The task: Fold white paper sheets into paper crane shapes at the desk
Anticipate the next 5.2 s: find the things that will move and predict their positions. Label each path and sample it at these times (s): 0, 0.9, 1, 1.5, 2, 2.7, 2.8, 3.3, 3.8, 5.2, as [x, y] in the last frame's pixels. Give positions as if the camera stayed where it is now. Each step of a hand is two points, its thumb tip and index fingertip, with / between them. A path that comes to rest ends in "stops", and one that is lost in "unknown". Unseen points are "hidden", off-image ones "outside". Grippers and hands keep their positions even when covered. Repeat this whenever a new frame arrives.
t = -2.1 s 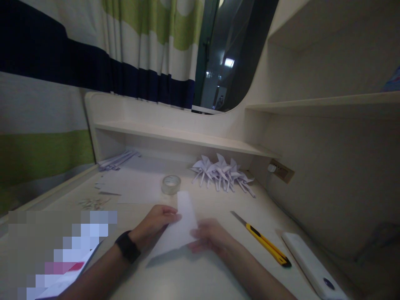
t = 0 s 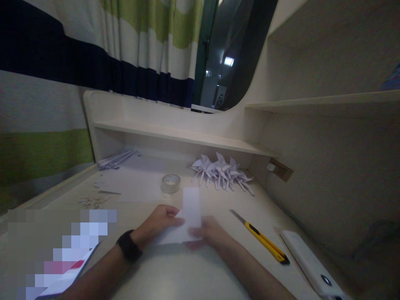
folded white paper sheet: [187, 222] [192, 233] [193, 233] [195, 219] [196, 223] [198, 237] [198, 236] [195, 235] stops
left hand: [185, 221]/[184, 221] [187, 233]/[187, 229] [187, 233]/[186, 230] [189, 221]/[190, 222] [186, 222]/[194, 221] [196, 232]/[185, 241] [196, 230]/[188, 239] [196, 227]/[192, 233] [197, 226]/[191, 232] [196, 226]/[188, 233]
right hand: [190, 233]/[185, 228] [199, 215]/[198, 221] [202, 211]/[201, 219] [205, 213]/[204, 221] [208, 227]/[204, 223] [213, 198]/[212, 209] [211, 197]/[209, 206] [206, 198]/[207, 212] [205, 201]/[203, 209] [200, 203]/[204, 217]

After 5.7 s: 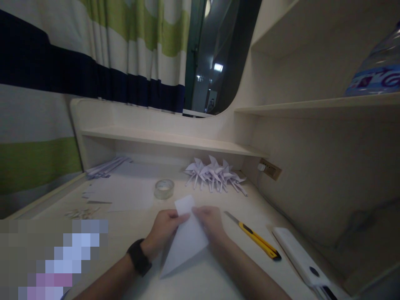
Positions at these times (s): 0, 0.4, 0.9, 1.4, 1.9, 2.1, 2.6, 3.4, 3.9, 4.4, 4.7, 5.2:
folded white paper sheet: [186, 237] [184, 236] [181, 234] [166, 218] [176, 232] [176, 231] [166, 221] [182, 236] [191, 235] [197, 224] [188, 237] [189, 251]
left hand: [191, 214]/[190, 222] [187, 214]/[187, 220] [187, 206]/[186, 208] [171, 193]/[165, 198] [180, 205]/[179, 207] [180, 204]/[179, 206] [167, 194]/[163, 195] [178, 222]/[173, 228] [179, 224]/[178, 232] [171, 210]/[170, 217] [183, 225]/[176, 234] [181, 234]/[178, 239]
right hand: [193, 208]/[197, 219] [192, 211]/[193, 223] [189, 213]/[190, 223] [196, 220]/[197, 231] [185, 207]/[187, 216] [185, 209]/[185, 216] [193, 225]/[192, 231] [188, 220]/[189, 224] [194, 215]/[195, 216] [201, 208]/[201, 210] [194, 220]/[195, 220] [194, 233]/[195, 236]

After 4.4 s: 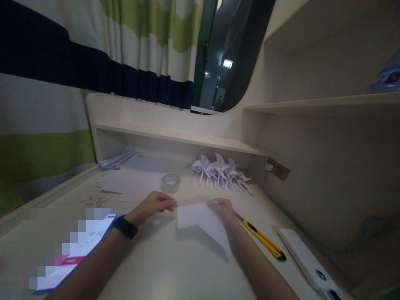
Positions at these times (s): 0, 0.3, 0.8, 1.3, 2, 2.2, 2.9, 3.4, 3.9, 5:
folded white paper sheet: [202, 218] [194, 230] [194, 243] [191, 230] [193, 229] [191, 231] [189, 235] [191, 233] [191, 231] [195, 231]
left hand: [178, 203]/[177, 210] [189, 218]/[182, 226] [186, 226]/[183, 231] [181, 217]/[176, 224] [181, 211]/[181, 216] [186, 232]/[191, 234] [178, 266]/[184, 246] [180, 266]/[183, 247] [184, 245]/[192, 235] [183, 246]/[191, 237]
right hand: [206, 203]/[206, 206] [200, 214]/[200, 215] [199, 227]/[200, 230] [204, 209]/[204, 214] [203, 210]/[202, 210] [200, 226]/[195, 219] [201, 247]/[194, 235] [215, 227]/[212, 221] [196, 235]/[198, 234] [211, 216]/[212, 217]

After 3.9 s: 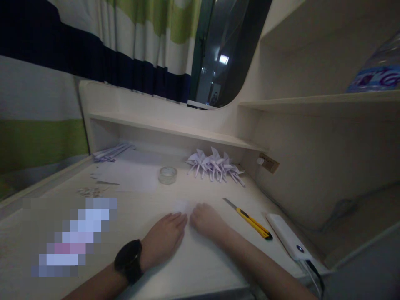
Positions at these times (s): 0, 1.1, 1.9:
right hand: [193, 222]/[195, 221] [206, 205]/[207, 206] [206, 199]/[207, 201]

